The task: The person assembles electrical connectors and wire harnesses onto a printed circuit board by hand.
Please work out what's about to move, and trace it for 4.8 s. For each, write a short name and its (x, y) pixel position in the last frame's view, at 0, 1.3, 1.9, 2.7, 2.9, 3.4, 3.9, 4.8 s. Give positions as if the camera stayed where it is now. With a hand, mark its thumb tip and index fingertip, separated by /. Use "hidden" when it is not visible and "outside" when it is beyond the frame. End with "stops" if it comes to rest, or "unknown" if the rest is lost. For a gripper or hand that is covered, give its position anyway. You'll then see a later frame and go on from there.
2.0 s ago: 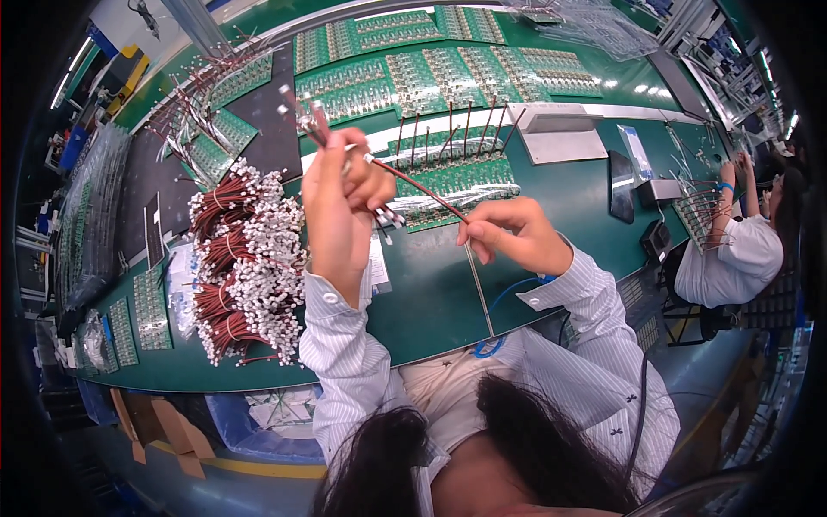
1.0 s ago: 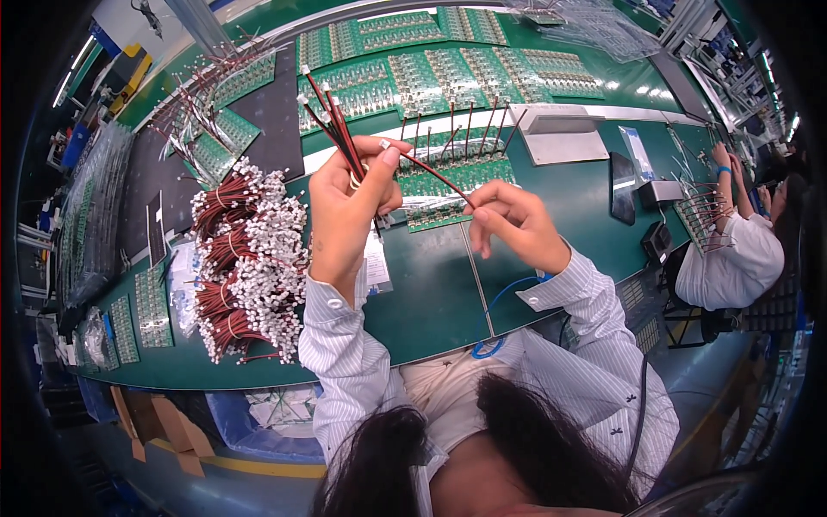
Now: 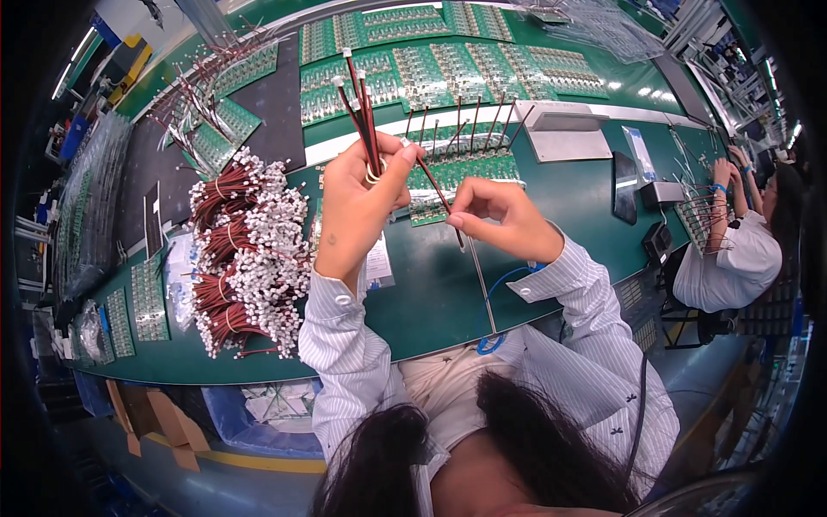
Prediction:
bundle of red and black wires: (370, 145) (408, 151) (334, 148) (330, 150) (331, 149) (351, 144) (360, 146) (450, 168)
red and black connector wire: (438, 190) (518, 141) (452, 191) (433, 196) (435, 202) (419, 216) (437, 220) hidden
left hand: (410, 151)/(410, 156) (447, 172)/(443, 169) (372, 137)/(385, 142) (369, 139)/(382, 142) (369, 139)/(382, 142) (390, 144)/(402, 149) (399, 144)/(413, 150) (465, 176)/(459, 215)
right hand: (454, 224)/(461, 222) (485, 155)/(476, 142) (432, 209)/(435, 209) (424, 214)/(427, 213) (423, 217)/(427, 214) (426, 224)/(424, 220) (429, 226)/(430, 220) (482, 128)/(480, 117)

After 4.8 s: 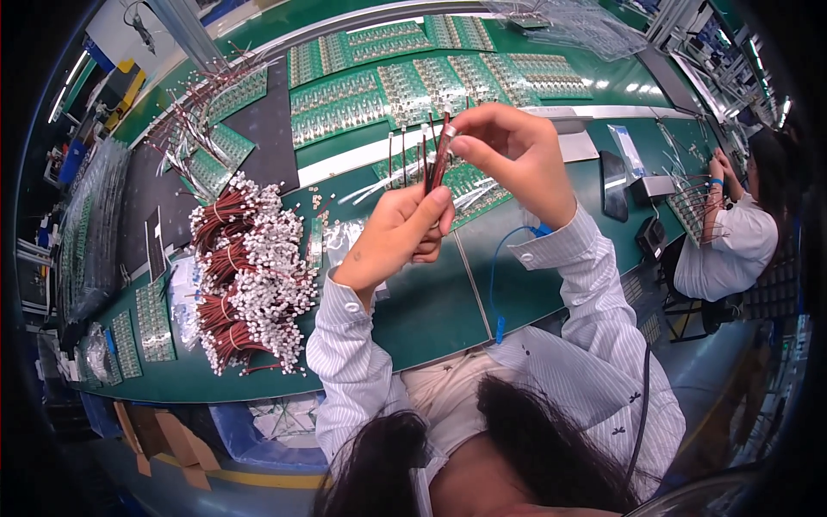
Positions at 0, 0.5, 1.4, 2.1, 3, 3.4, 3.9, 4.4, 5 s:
bundle of red and black wires: (430, 184) (412, 189) (334, 173) (330, 169) (380, 180) (335, 168) (337, 169) (340, 169) (357, 168)
red and black connector wire: (442, 155) (491, 148) (428, 166) (398, 205) (473, 136) (455, 212) (433, 209) (417, 216) (419, 217)
left hand: (445, 191)/(443, 228) (420, 182)/(435, 219) (343, 155)/(378, 159) (344, 154)/(370, 168) (394, 162)/(408, 171) (349, 151)/(377, 163) unknown
right hand: (457, 143)/(455, 133) (557, 97)/(540, 91) (521, 159)/(510, 152) (443, 237)/(441, 230) (438, 157)/(429, 145) (449, 236)/(449, 236) (439, 230)/(444, 225) (439, 235)/(441, 231) (434, 236)/(437, 231)

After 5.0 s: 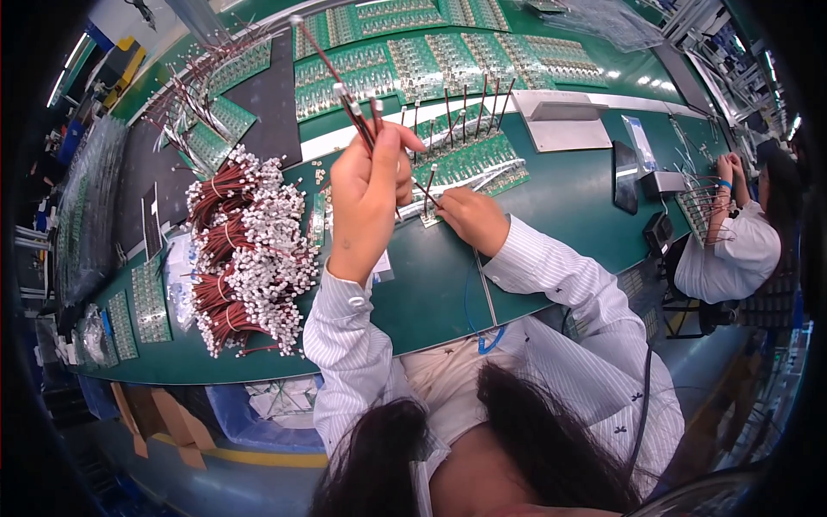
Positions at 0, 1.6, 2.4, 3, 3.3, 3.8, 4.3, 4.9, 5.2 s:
bundle of red and black wires: (368, 140) (353, 152) (342, 154) (407, 155) (388, 151) (350, 154) (353, 149) (344, 149) (344, 147)
red and black connector wire: (426, 194) (408, 207) stops
red and black connector wire: hidden (448, 144) (439, 154) (522, 120) (492, 134) (452, 139) (499, 183) (470, 189) (464, 199)
left hand: (389, 131)/(416, 147) (380, 122)/(397, 121) (367, 120)/(376, 139) (447, 145)/(444, 161) (426, 135)/(428, 155) (387, 128)/(391, 138) (377, 120)/(396, 150) (365, 119)/(387, 152) (365, 118)/(386, 149)
right hand: (441, 215)/(444, 209) (504, 168)/(498, 146) (504, 174)/(495, 162) (483, 141)/(478, 132) (541, 126)/(526, 121) (529, 143)/(521, 139) (475, 219)/(473, 212) (464, 202)/(464, 200) (465, 207)/(464, 202)

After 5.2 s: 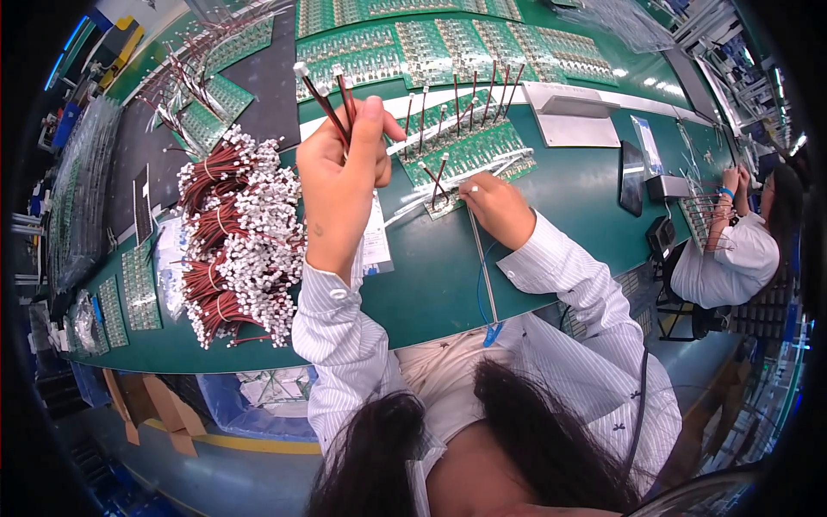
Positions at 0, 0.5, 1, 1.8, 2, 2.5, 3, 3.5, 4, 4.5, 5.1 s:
bundle of red and black wires: (348, 132) (363, 131) (457, 159) (366, 132) (363, 132) (364, 141) (345, 136) (361, 138) (369, 137) hidden hidden
red and black connector wire: (468, 190) (452, 218) hidden hidden hidden hidden hidden hidden hidden hidden hidden
red and black connector wire: hidden hidden (482, 145) (469, 153) (450, 171) (433, 181) (422, 163) (436, 168) (450, 161) (514, 191) (472, 199)
left hand: (373, 101)/(394, 136) (363, 98)/(402, 122) (475, 170)/(483, 192) (377, 102)/(414, 132) (371, 102)/(406, 136) (373, 110)/(409, 140) (356, 108)/(369, 132) (374, 103)/(396, 141) (390, 109)/(418, 136) unknown
right hand: (468, 198)/(467, 193) (462, 214)/(457, 205) (502, 166)/(496, 160) (553, 159)/(542, 150) (516, 190)/(510, 183) (477, 215)/(469, 216) (471, 209)/(473, 203) (485, 205)/(488, 195) (483, 219)/(482, 218) (489, 211)/(484, 205) (470, 210)/(466, 202)

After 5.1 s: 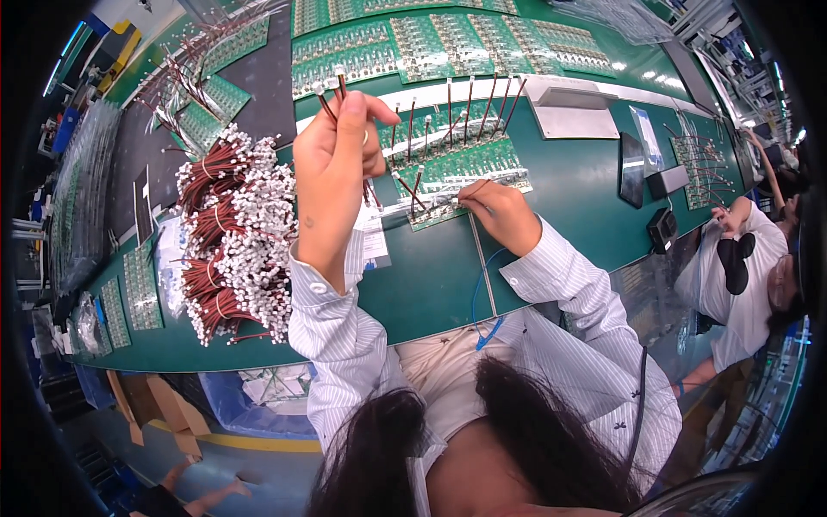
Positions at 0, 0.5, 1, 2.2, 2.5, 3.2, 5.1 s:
bundle of red and black wires: hidden hidden hidden (462, 173) (471, 194) (441, 170) (357, 138)
red and black connector wire: (470, 193) (490, 203) (482, 208) hidden hidden hidden (492, 160)
red and black connector wire: hidden hidden hidden (488, 158) (497, 177) (556, 146) (488, 182)
right hand: (468, 204)/(464, 196) (468, 205)/(466, 202) (467, 205)/(467, 202) (507, 162)/(503, 147) (515, 174)/(507, 157) (639, 134)/(623, 117) (482, 200)/(481, 192)

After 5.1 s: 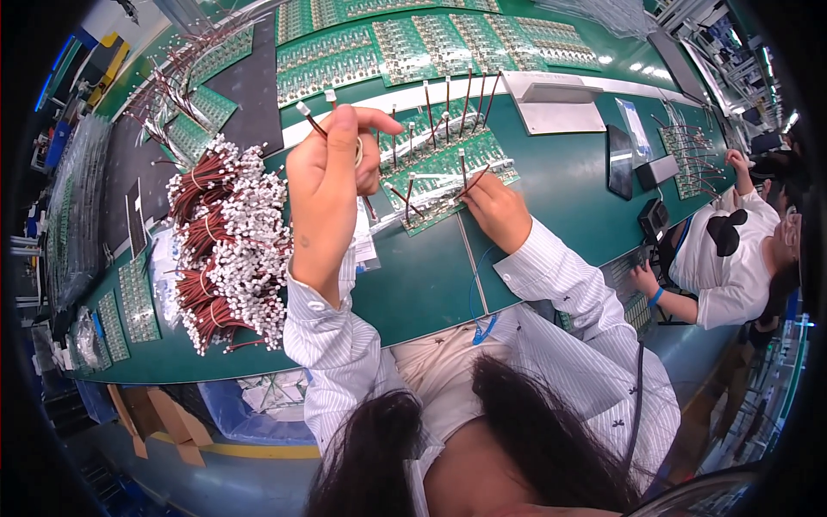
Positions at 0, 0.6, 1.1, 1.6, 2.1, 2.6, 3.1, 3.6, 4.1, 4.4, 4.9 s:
bundle of red and black wires: (336, 145) (423, 184) (446, 174) (361, 131) (365, 127) (348, 129) (361, 129) (374, 129) hidden hidden hidden
red and black connector wire: hidden hidden (539, 160) (458, 162) (491, 219) (501, 172) (493, 177) (492, 190) (495, 177) (498, 163) (498, 163)
red and black connector wire: hidden hidden hidden hidden hidden hidden hidden hidden (479, 170) (529, 142) (503, 142)
left hand: (345, 108)/(396, 130) (446, 161)/(469, 195) (473, 184)/(477, 217) (386, 112)/(423, 136) (393, 113)/(430, 112) (371, 106)/(412, 102) unknown
right hand: (469, 199)/(467, 192) (499, 186)/(500, 170) (626, 131)/(598, 126) (518, 191)/(513, 180) (491, 224)/(488, 216) (486, 187)/(484, 183) (482, 192)/(484, 187) (484, 195)/(482, 187) (506, 158)/(501, 134) (566, 128)/(549, 128) (572, 141)/(563, 140)

